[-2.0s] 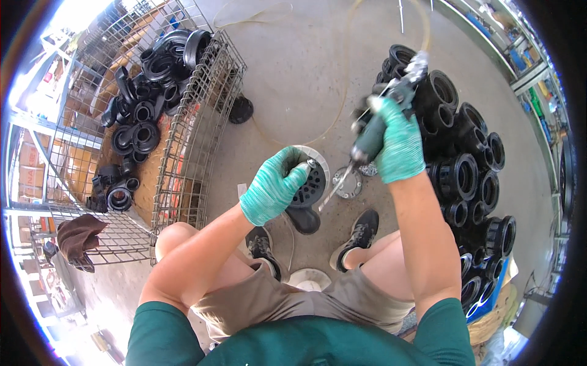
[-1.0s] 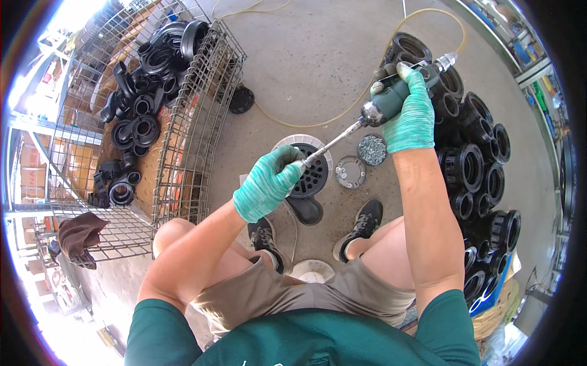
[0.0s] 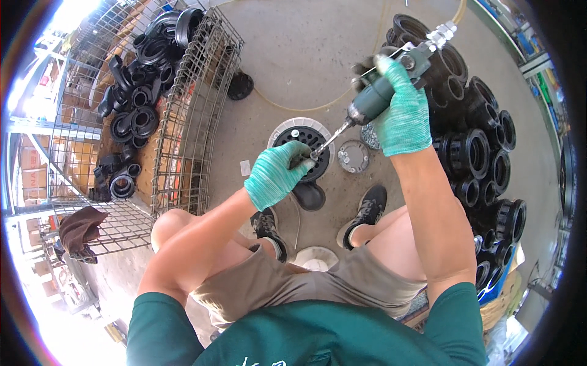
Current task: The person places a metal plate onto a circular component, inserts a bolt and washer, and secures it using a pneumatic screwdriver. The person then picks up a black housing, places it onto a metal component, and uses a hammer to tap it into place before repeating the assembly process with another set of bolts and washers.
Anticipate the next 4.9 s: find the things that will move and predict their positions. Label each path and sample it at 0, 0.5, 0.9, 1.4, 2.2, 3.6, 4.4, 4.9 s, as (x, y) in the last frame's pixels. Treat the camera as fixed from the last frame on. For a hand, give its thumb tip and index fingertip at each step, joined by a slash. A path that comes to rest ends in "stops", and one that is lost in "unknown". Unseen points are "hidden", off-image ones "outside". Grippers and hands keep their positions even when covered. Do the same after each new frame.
pneumatic screwdriver: (381, 93) (359, 108) (334, 127) (329, 135) (353, 116) (370, 101) (342, 159) (338, 162)
left hand: (309, 166)/(304, 153) (316, 163)/(313, 154) (317, 162)/(314, 156) (319, 160)/(314, 162) (316, 165)/(314, 150) (317, 161)/(305, 155) (292, 185)/(271, 126) (296, 183)/(270, 131)
right hand: (381, 59)/(382, 56) (332, 111)/(340, 92) (305, 150)/(306, 113) (301, 160)/(297, 124) (326, 125)/(327, 110) (339, 104)/(343, 83) (330, 166)/(328, 151) (322, 165)/(323, 151)

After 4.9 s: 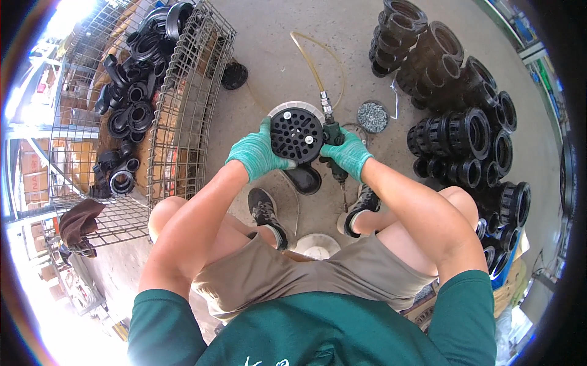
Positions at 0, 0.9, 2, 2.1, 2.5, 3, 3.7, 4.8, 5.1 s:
pneumatic screwdriver: (335, 145) (342, 140) (346, 127) (347, 125) (345, 126) (345, 126) stops
silver bolt with washer: (309, 140) (309, 140) (309, 140) (309, 140) (285, 133) (286, 134) (285, 133) hidden hidden
left hand: (293, 167)/(266, 117) (310, 146)/(303, 140) (267, 116)/(268, 109) (266, 118)/(267, 112) (285, 138)/(285, 123) (286, 137)/(282, 128) stops
right hand: (319, 147)/(320, 134) (329, 144)/(329, 128) (330, 130)/(332, 114) (332, 131)/(334, 115) (331, 131)/(333, 118) (331, 131)/(333, 118) (329, 132)/(331, 118) stops

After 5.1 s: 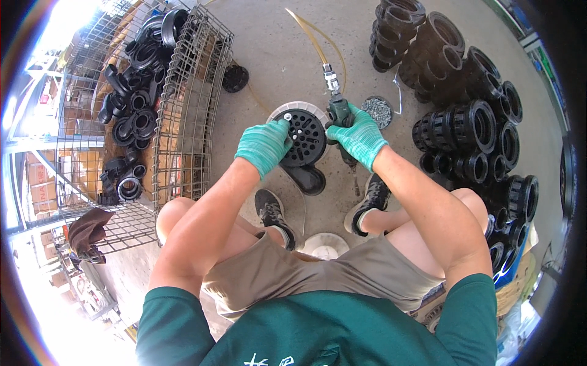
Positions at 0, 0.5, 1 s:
silver bolt with washer: hidden (290, 128) (308, 129)
left hand: (286, 140)/(282, 133) (286, 131)/(285, 124) (301, 128)/(303, 121)
right hand: (327, 132)/(329, 116) (324, 131)/(324, 113) (314, 132)/(312, 110)

